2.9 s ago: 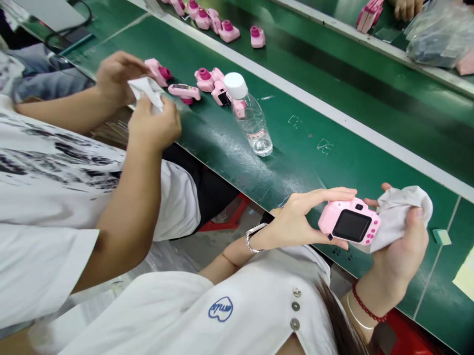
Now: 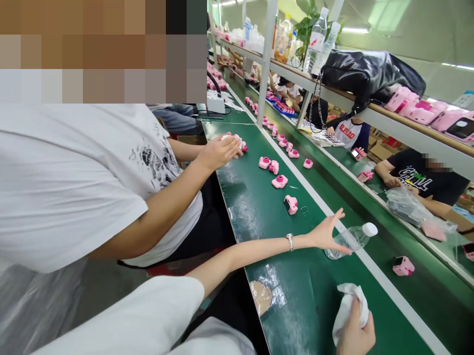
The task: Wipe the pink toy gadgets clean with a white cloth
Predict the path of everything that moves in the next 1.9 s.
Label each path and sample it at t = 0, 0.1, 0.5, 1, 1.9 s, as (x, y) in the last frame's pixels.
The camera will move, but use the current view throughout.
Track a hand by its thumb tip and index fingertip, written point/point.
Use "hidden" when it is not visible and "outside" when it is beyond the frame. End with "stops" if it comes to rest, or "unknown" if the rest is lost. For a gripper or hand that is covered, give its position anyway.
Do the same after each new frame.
white cloth: (350, 306) (353, 310) (356, 316) (352, 331) (348, 327)
clear plastic bottle with white cap: (350, 242) (354, 241) (333, 263) (337, 252) (337, 240)
left hand: (351, 257)/(345, 209) (358, 260)/(356, 223) (336, 281)/(353, 273) (339, 261)/(359, 280) (338, 254)/(359, 273)
right hand: (353, 297)/(351, 295) (358, 300)/(356, 297) (365, 318)/(362, 309) (371, 337)/(360, 320) (366, 333)/(357, 318)

